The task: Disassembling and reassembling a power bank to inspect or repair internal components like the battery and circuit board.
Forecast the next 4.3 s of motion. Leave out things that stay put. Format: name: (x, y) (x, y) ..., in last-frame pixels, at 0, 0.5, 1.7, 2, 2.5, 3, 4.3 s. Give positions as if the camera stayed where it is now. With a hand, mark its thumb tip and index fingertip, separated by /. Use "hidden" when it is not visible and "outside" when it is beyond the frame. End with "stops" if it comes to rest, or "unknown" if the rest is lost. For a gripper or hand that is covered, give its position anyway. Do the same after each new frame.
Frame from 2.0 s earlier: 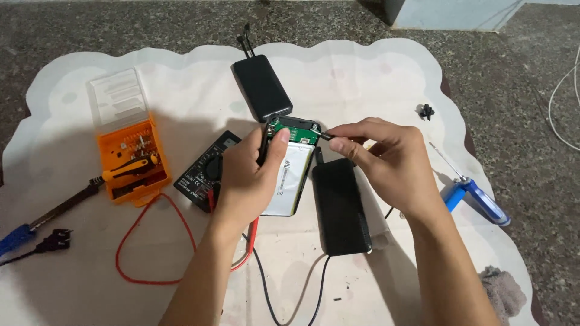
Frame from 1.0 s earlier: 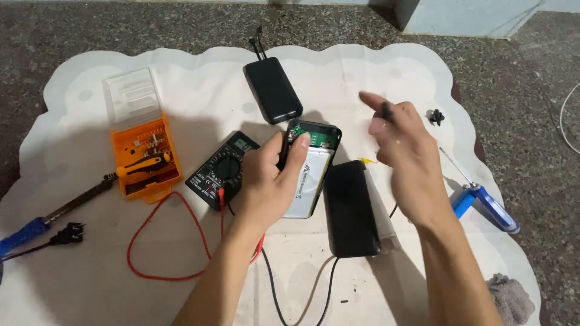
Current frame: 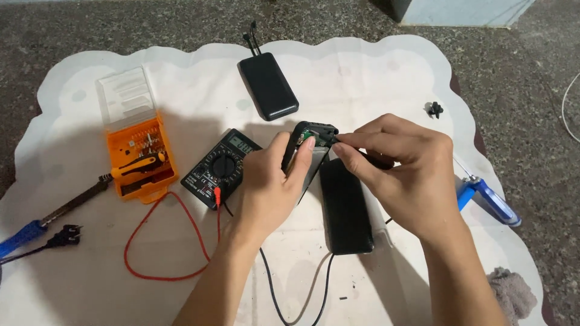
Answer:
open power bank body with battery and green circuit board: (308, 163) (309, 160) (315, 191) (296, 186) (285, 177) (286, 170) (302, 157)
black multimeter probe: (364, 152) (366, 153) (371, 176) (357, 158) (340, 155) (335, 151) (365, 156)
left hand: (310, 144)/(287, 169) (316, 151)/(293, 169) (324, 179)/(294, 191) (311, 155)/(269, 173) (296, 143)/(272, 169) (295, 140)/(266, 165) (318, 161)/(308, 130)
right hand: (338, 148)/(338, 145) (343, 149)/(340, 150) (353, 176)/(347, 180) (334, 154)/(329, 156) (314, 147)/(313, 151) (313, 146)/(314, 149) (352, 157)/(345, 156)

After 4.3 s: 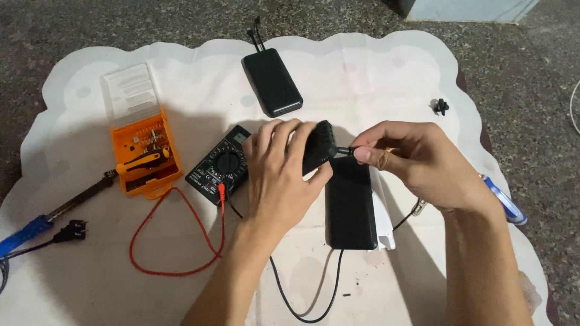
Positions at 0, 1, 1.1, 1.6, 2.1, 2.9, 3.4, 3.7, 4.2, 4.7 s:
open power bank body with battery and green circuit board: (308, 154) (306, 153) (302, 151) (302, 168) (309, 159) (311, 152) (281, 141) (279, 141) (307, 169) (321, 197)
black multimeter probe: (372, 153) (351, 159) (348, 157) (350, 150) (360, 160) (349, 181) (309, 186) (302, 188) (363, 140) (369, 148)
left hand: (324, 157)/(314, 127) (316, 154)/(312, 112) (311, 148)/(309, 112) (309, 141)/(325, 170) (314, 154)/(316, 174) (320, 154)/(312, 137) (287, 141)/(271, 110) (289, 143)/(279, 108) (314, 141)/(327, 132) (347, 175)/(348, 185)
right hand: (359, 153)/(352, 153) (333, 163)/(327, 151) (329, 162)/(323, 153) (338, 146)/(336, 144) (345, 154)/(340, 150) (340, 173)/(337, 166) (303, 190)/(293, 184) (293, 194)/(293, 185) (355, 141)/(351, 130) (334, 150)/(331, 145)

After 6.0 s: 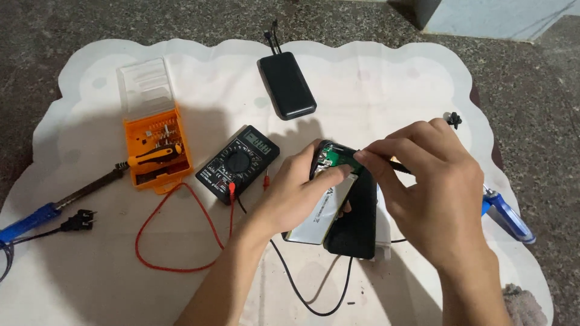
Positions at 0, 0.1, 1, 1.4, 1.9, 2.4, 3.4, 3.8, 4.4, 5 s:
open power bank body with battery and green circuit board: (324, 193) (324, 195) (306, 211) (305, 211) (307, 189) (312, 188) (316, 187) (309, 186) (313, 187) (306, 184)
black multimeter probe: (385, 162) (382, 164) (359, 169) (355, 168) (391, 149) (377, 150) (380, 162) (375, 162) (378, 165) (366, 167)
left hand: (343, 167)/(341, 166) (346, 168)/(336, 174) (329, 188)/(318, 194) (331, 188)/(317, 193) (333, 169)/(335, 159) (338, 173)/(334, 171) (340, 169)/(336, 174) (334, 163)/(335, 155) (334, 169)/(329, 164) (328, 163)/(326, 162)
right hand: (361, 150)/(369, 154) (365, 148)/(372, 160) (351, 162)/(378, 185) (348, 164)/(374, 186) (355, 160)/(365, 144) (352, 152)/(345, 132) (353, 159)/(348, 154) (349, 153)/(352, 156) (349, 156)/(352, 161) (339, 152)/(340, 156)

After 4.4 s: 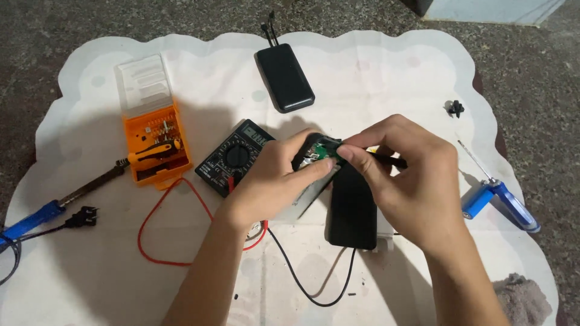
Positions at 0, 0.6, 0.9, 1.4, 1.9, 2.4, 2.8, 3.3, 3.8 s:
open power bank body with battery and green circuit board: (310, 179) (302, 177) (302, 176) (298, 179) (298, 181) (293, 176) (298, 180) (316, 155) (313, 158)
black multimeter probe: (373, 156) (362, 158) (363, 159) (360, 158) (360, 158) (375, 142) (348, 149) (356, 155) (343, 155)
left hand: (330, 161)/(326, 156) (324, 155)/(322, 154) (322, 153)/(322, 151) (323, 159)/(314, 162) (321, 156)/(316, 156) (293, 120)/(323, 166) (303, 126)/(311, 125) (290, 110)/(301, 138) (306, 113)/(312, 139)
right hand: (344, 147)/(347, 152) (334, 144)/(335, 147) (333, 143)/(337, 148) (334, 144)/(335, 147) (332, 142)/(332, 145) (333, 162)/(343, 137) (323, 154)/(334, 143) (315, 153)/(323, 156) (316, 157)/(325, 165)

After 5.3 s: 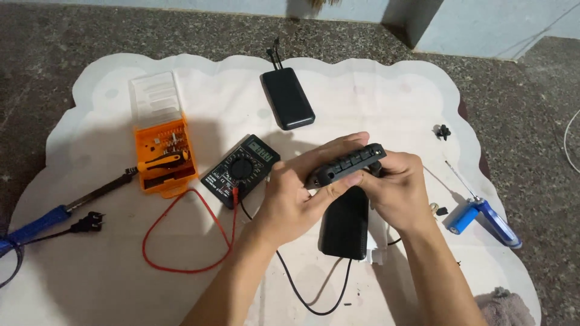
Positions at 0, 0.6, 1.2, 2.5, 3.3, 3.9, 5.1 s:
open power bank body with battery and green circuit board: (344, 168) (332, 161) (312, 145) (296, 147) (296, 145) (312, 155) (314, 160)
black multimeter probe: (376, 169) (374, 160) (465, 122) (398, 159) stops
black power bank cover: (344, 216) (344, 216) (344, 216) (344, 216) (324, 164) stops
left hand: (355, 178)/(361, 141) (325, 147)/(320, 173) (310, 139)/(312, 129) (249, 122)/(324, 142) (259, 122)/(319, 124) (288, 133)/(328, 123) (291, 134)/(321, 116)
right hand: (347, 170)/(347, 171) (340, 153)/(336, 155) (424, 111)/(432, 111) (307, 205)/(347, 178) (321, 171)/(341, 124) (324, 159)/(341, 128) (326, 155)/(343, 131)

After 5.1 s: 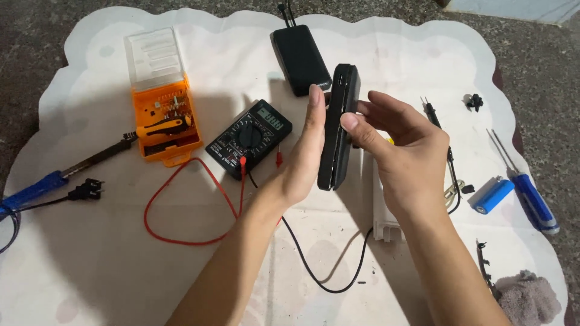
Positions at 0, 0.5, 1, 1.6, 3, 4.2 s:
open power bank body with battery and green circuit board: (333, 127) (336, 130) (340, 137) (336, 139) (346, 140) (362, 130)
black power bank cover: (346, 129) (345, 132) (347, 139) (347, 142) (354, 139) (380, 129)
left hand: (311, 91)/(342, 77) (322, 88)/(331, 102) (326, 98)/(338, 117) (329, 100)/(332, 118) (343, 102)/(360, 123) (347, 115)/(392, 82)
right hand: (348, 121)/(367, 95) (347, 110)/(357, 105) (337, 111)/(346, 105) (341, 113)/(346, 112) (354, 120)/(371, 111) (348, 149)/(415, 92)

